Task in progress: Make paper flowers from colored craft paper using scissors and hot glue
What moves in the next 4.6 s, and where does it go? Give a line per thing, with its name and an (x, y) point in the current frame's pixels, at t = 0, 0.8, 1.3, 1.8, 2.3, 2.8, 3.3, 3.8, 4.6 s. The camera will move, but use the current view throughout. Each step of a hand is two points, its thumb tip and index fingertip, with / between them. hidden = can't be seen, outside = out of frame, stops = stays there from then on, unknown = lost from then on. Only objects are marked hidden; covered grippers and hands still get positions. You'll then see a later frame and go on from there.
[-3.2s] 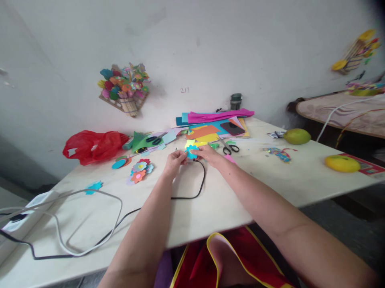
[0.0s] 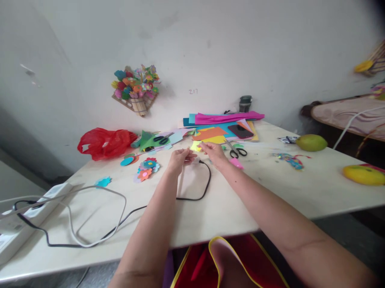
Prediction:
plain teal paper flower: (214, 160) (214, 160) (214, 160) (214, 160) (214, 160) (214, 160) (210, 159) (210, 157) (201, 143)
left hand: (192, 147)/(192, 153) (199, 150)/(191, 148) (201, 154)/(194, 149) (194, 145)/(192, 152) (189, 147)/(189, 154) (191, 151)/(191, 155) (192, 154)/(193, 156) (193, 155)/(194, 157) (193, 146)/(198, 154)
right hand: (200, 144)/(197, 147) (195, 150)/(194, 148) (205, 136)/(204, 140) (239, 135)/(239, 131) (221, 155)/(225, 155) (213, 161)/(212, 155) (212, 163)/(212, 155) (213, 161)/(213, 159) (206, 145)/(202, 145)

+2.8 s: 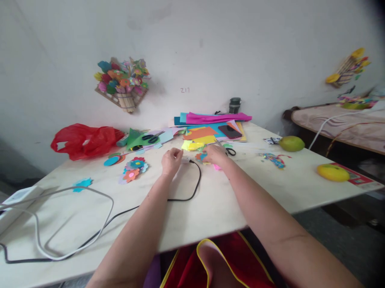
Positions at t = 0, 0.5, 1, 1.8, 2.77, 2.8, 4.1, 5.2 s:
plain teal paper flower: (204, 156) (202, 159) (203, 156) (194, 143) (182, 148) (182, 148) (168, 146) (168, 148)
pale yellow paper sheet: (188, 146) (188, 146) (188, 146) (188, 146) (188, 146) (188, 146) (185, 146) (187, 137)
left hand: (182, 151)/(181, 155) (183, 153)/(183, 155) (184, 154)/(185, 156) (183, 146)/(188, 153) (181, 147)/(178, 150) (181, 147)/(178, 149) (173, 146)/(171, 149) (172, 150)/(171, 147)
right hand: (204, 161)/(203, 155) (203, 162)/(203, 154) (204, 161)/(203, 158) (197, 144)/(193, 144) (210, 137)/(208, 140) (211, 137)/(209, 140) (190, 148)/(190, 144) (191, 141)/(190, 137)

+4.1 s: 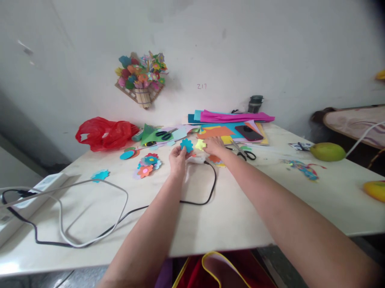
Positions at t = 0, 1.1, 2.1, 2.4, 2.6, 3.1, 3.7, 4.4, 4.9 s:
pale yellow paper sheet: (200, 145) (203, 136) (196, 146) (195, 145) stops

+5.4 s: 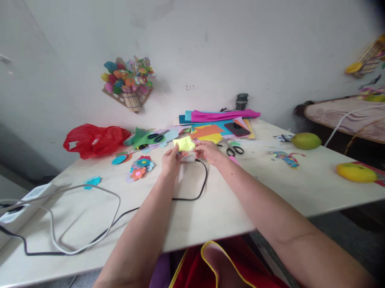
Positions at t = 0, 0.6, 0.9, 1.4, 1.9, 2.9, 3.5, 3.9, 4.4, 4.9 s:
pale yellow paper sheet: (184, 144) (182, 143) (179, 142) (179, 142) (175, 141) (181, 143) (196, 139) (205, 144) (200, 148) (200, 148)
small yellow paper flower center: hidden hidden hidden (192, 149) (195, 149) (197, 147) hidden hidden hidden (202, 145)
left hand: (179, 143)/(179, 148) (176, 143)/(177, 147) (175, 143)/(176, 147) (174, 143)/(175, 146) (170, 143)/(172, 146) (175, 143)/(176, 146) (184, 144)/(185, 148) stops
right hand: (195, 149)/(195, 147) (194, 150)/(191, 147) (191, 149)/(194, 151) (193, 151)/(190, 150) (196, 150)/(194, 148) (195, 143)/(195, 144) (202, 136)/(208, 141) (209, 140)/(212, 144) (210, 141)/(208, 140) (198, 143)/(203, 148)

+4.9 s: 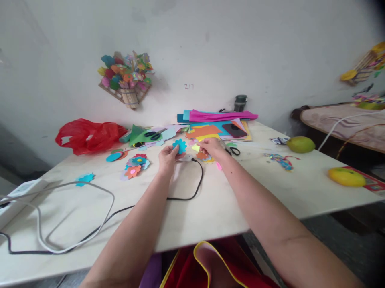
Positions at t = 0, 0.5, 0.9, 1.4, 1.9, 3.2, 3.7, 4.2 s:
small yellow paper flower center: (199, 145) (198, 146) (198, 147) (195, 148) stops

